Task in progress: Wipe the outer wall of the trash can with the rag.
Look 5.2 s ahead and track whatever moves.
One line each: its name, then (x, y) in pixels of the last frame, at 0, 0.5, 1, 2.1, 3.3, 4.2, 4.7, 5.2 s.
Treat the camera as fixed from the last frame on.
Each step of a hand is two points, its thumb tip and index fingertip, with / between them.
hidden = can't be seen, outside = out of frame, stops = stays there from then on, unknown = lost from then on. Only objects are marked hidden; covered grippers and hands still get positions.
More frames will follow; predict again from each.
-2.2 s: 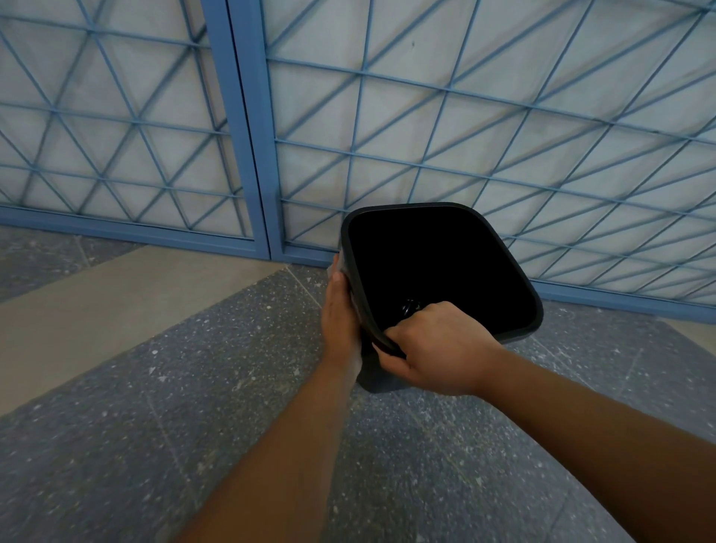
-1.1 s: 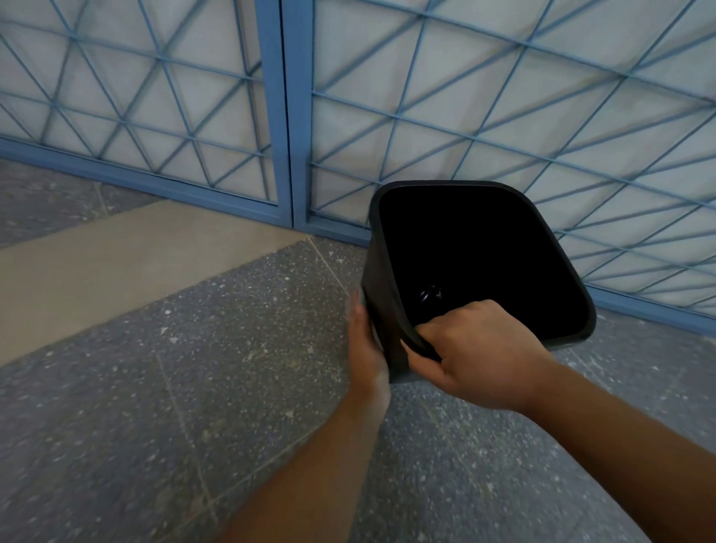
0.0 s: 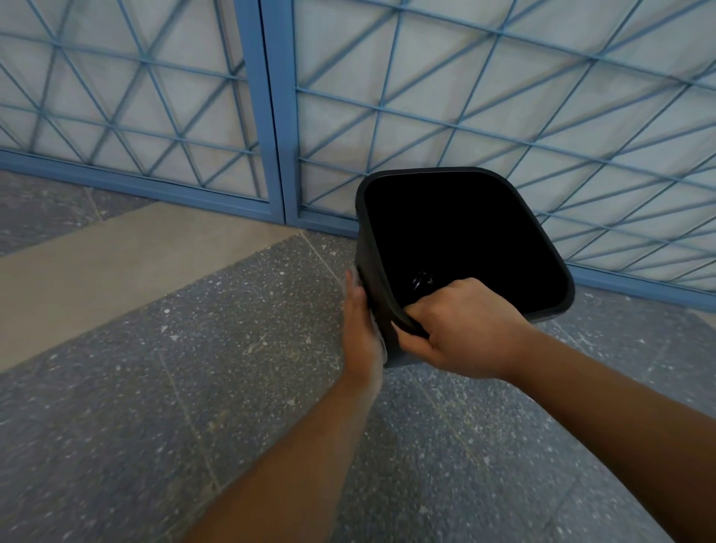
gray rag: hidden hidden (369, 316) (367, 315) (368, 303) (362, 308) (362, 290) (363, 291)
left hand: (368, 275)/(371, 263) (356, 260)/(387, 262) (354, 273)/(385, 265) (358, 263)/(378, 262) (363, 250)/(381, 252) (350, 270)/(375, 263) (356, 250)/(381, 249) (357, 252)/(374, 246)

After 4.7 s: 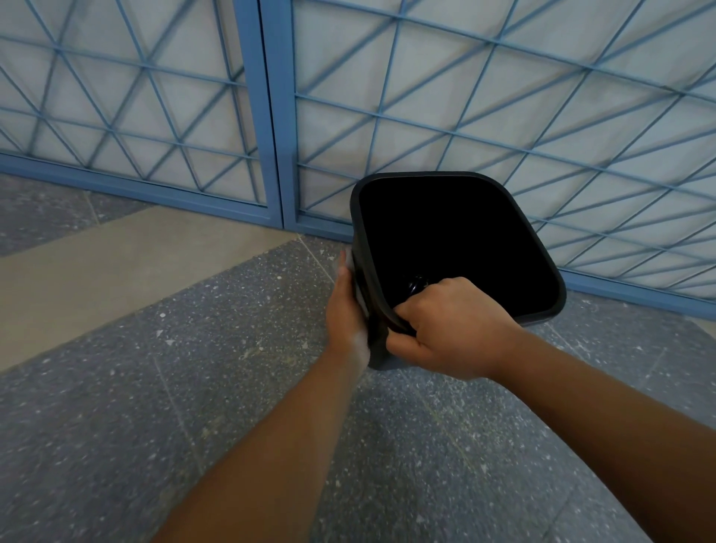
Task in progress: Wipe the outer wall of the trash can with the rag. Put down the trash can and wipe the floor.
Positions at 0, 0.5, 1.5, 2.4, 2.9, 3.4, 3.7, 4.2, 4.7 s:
black plastic trash can: (450, 260) (452, 261) (451, 260) (451, 271) (443, 276) (451, 270) (474, 265) (472, 259) (484, 251)
gray rag: (359, 296) (360, 296) (354, 289) (358, 241) (337, 304) (354, 291) (377, 268) (379, 261) (347, 230)
left hand: (354, 255)/(379, 254) (355, 257)/(371, 251) (343, 268)/(387, 263) (346, 221)/(379, 227) (377, 220)/(360, 251) (386, 226)/(380, 242) (412, 207)/(410, 224) (413, 196)/(407, 209) (345, 158)/(359, 194)
right hand: (384, 328)/(423, 338) (387, 328)/(426, 339) (376, 320)/(419, 338) (403, 293)/(421, 320) (574, 268)/(580, 259) (574, 285)/(583, 296) (594, 284)/(603, 296) (587, 275)/(595, 286) (392, 230)/(420, 209)

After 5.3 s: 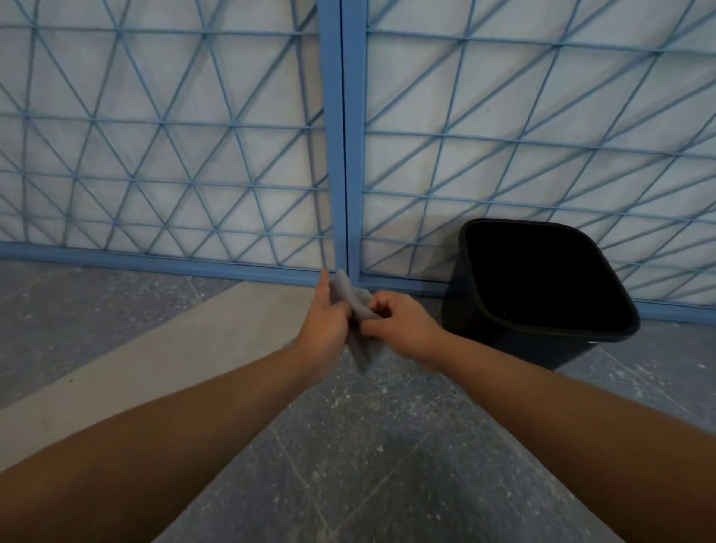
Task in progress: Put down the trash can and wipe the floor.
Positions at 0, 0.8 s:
left hand: (341, 314)/(324, 267) (339, 313)/(334, 315)
right hand: (358, 330)/(368, 322) (366, 315)/(374, 310)

